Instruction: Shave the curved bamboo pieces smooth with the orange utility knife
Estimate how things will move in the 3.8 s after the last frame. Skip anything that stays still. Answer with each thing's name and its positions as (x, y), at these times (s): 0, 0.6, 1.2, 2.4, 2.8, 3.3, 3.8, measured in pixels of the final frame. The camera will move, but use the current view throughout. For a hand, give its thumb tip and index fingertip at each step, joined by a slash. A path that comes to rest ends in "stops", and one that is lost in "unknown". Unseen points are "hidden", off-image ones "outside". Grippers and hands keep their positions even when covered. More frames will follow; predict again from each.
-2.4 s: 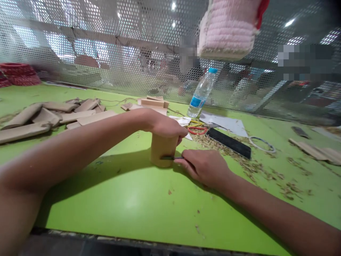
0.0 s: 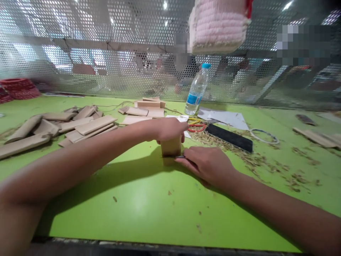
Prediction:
curved bamboo piece: (171, 149) (171, 151) (170, 147) (168, 139) (168, 141) stops
orange utility knife: (183, 157) (183, 153) (184, 149) (180, 145) (180, 144) (178, 149) (182, 151)
left hand: (187, 133)/(182, 143) (186, 138)/(183, 145) (179, 141)/(183, 138) (181, 130)/(180, 134) (183, 128)/(180, 134) (193, 124)/(183, 142) (192, 125)/(181, 142)
right hand: (179, 160)/(187, 161) (181, 156)/(190, 159) (180, 154)/(188, 156) (175, 149)/(183, 151) (175, 147)/(183, 150) (174, 151)/(181, 154) (174, 153)/(181, 156)

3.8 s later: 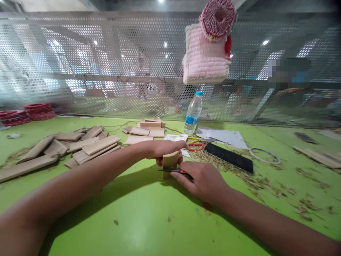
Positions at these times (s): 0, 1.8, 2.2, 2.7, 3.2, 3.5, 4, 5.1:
curved bamboo piece: (170, 162) (162, 211) (164, 210) (163, 219) (163, 214) (164, 215) (172, 214) (178, 222)
orange utility knife: (182, 172) (220, 202) (193, 209) (187, 212) (227, 204) (222, 199) (206, 194) (213, 200)
left hand: (190, 146)/(180, 163) (158, 226)/(158, 203) (156, 225)/(157, 198) (158, 228)/(159, 204) (156, 230)/(155, 205) (154, 229)/(156, 206) outside/(153, 178) (165, 243)/(163, 188)
right hand: (174, 174)/(182, 177) (204, 219)/(193, 203) (187, 222)/(181, 205) (180, 225)/(177, 207) (216, 215)/(198, 203) (209, 205)/(196, 205) (180, 214)/(193, 217) (187, 221)/(198, 229)

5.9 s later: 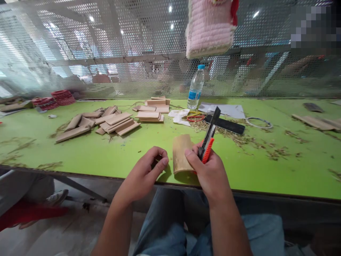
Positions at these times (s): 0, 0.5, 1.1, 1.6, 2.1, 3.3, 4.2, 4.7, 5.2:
curved bamboo piece: (183, 154) (183, 153) (185, 152) (184, 152) (185, 153) (190, 155) (188, 155) stops
orange utility knife: (209, 137) (207, 138) (213, 137) (214, 136) (214, 136) (222, 134) (224, 135) (222, 135) (220, 135)
left hand: (168, 160)/(167, 163) (176, 170)/(175, 169) (174, 166)/(174, 165) (172, 165)/(171, 169) (176, 168)/(176, 170) (157, 149)/(159, 147) (182, 177)/(178, 168) (179, 173)/(177, 167) (178, 172)/(178, 173)
right hand: (185, 150)/(195, 158) (185, 151)/(194, 158) (188, 149)/(198, 159) (188, 149)/(197, 157) (189, 150)/(198, 157) (198, 147)/(206, 153) (194, 149)/(206, 159) (194, 149)/(204, 158) (192, 149)/(203, 157)

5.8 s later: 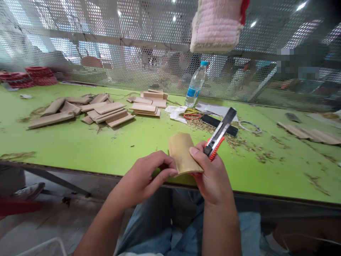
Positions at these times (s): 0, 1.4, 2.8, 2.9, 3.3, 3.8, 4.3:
left hand: (174, 171)/(173, 173) (176, 177)/(172, 171) (172, 171)/(172, 172) (168, 163)/(167, 165) (181, 175)/(182, 163) (182, 173)/(182, 165) (180, 171)/(181, 165)

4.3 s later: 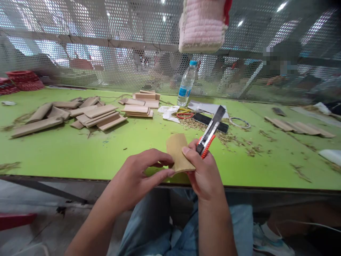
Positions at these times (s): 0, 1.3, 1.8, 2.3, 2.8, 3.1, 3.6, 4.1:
curved bamboo piece: (180, 153) (178, 154) (178, 154) (178, 152) (178, 155) (178, 161) stops
left hand: (172, 172)/(173, 166) (172, 172)/(171, 170) (169, 170)/(173, 171) (172, 173)/(171, 173) (173, 172)/(173, 176) (163, 163)/(162, 166) (166, 176)/(172, 173) (169, 175)/(169, 178)

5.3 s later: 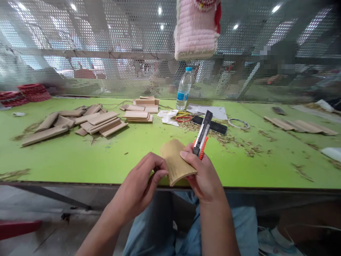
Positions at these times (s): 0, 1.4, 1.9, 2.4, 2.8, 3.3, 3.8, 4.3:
left hand: (163, 172)/(164, 175) (165, 184)/(169, 185) (165, 183)/(167, 186) (164, 183)/(169, 179) (166, 184)/(170, 185) (160, 173)/(169, 167) (174, 177)/(175, 171) (172, 176)/(174, 172)

